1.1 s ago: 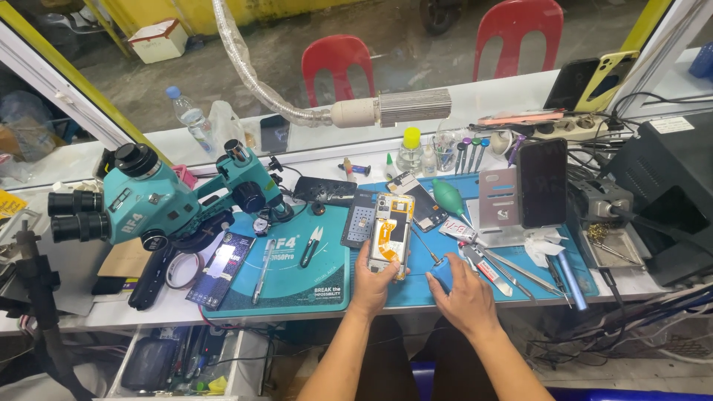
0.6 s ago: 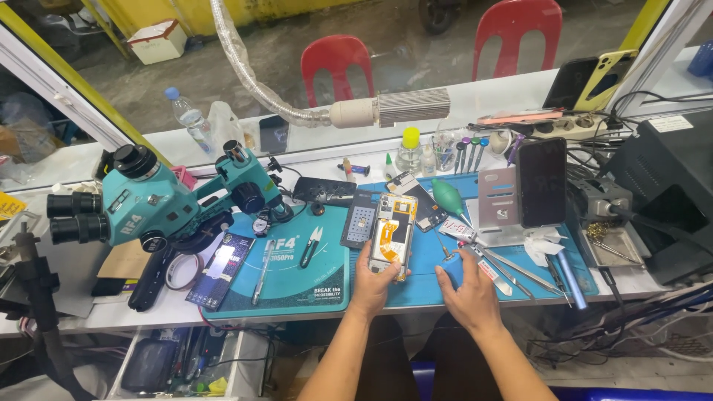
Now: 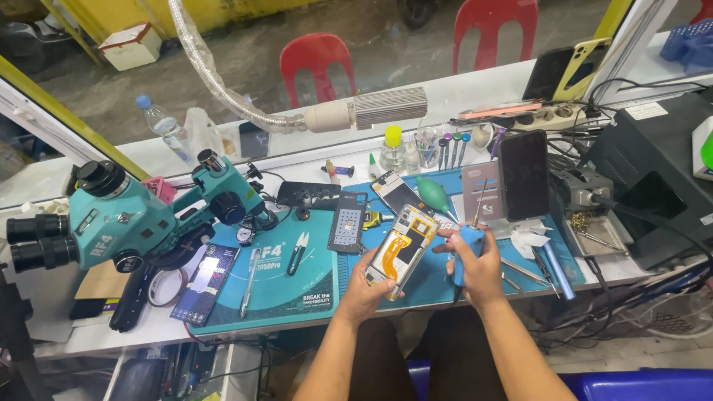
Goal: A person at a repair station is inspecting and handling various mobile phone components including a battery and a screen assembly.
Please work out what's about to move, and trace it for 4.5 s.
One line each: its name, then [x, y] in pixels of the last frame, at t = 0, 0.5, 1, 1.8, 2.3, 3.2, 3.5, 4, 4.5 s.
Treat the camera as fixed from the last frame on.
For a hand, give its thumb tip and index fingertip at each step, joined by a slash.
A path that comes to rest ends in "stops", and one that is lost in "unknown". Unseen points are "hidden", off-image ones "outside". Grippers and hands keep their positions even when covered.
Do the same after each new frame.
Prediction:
opened phone chassis with orange flex cable: [402, 251] [391, 249] [352, 244] stops
blue rotary tool with metal shaft: [467, 247] [455, 253] [419, 272] [428, 283] stops
left hand: [401, 283]/[395, 250] [341, 247]/[373, 239] [350, 250]/[356, 230] [361, 247]/[349, 228] [356, 247]/[348, 231] [358, 247]/[353, 231] stops
right hand: [455, 236]/[462, 225] [435, 246]/[452, 232] [400, 272]/[411, 261] [415, 288]/[425, 265] stops

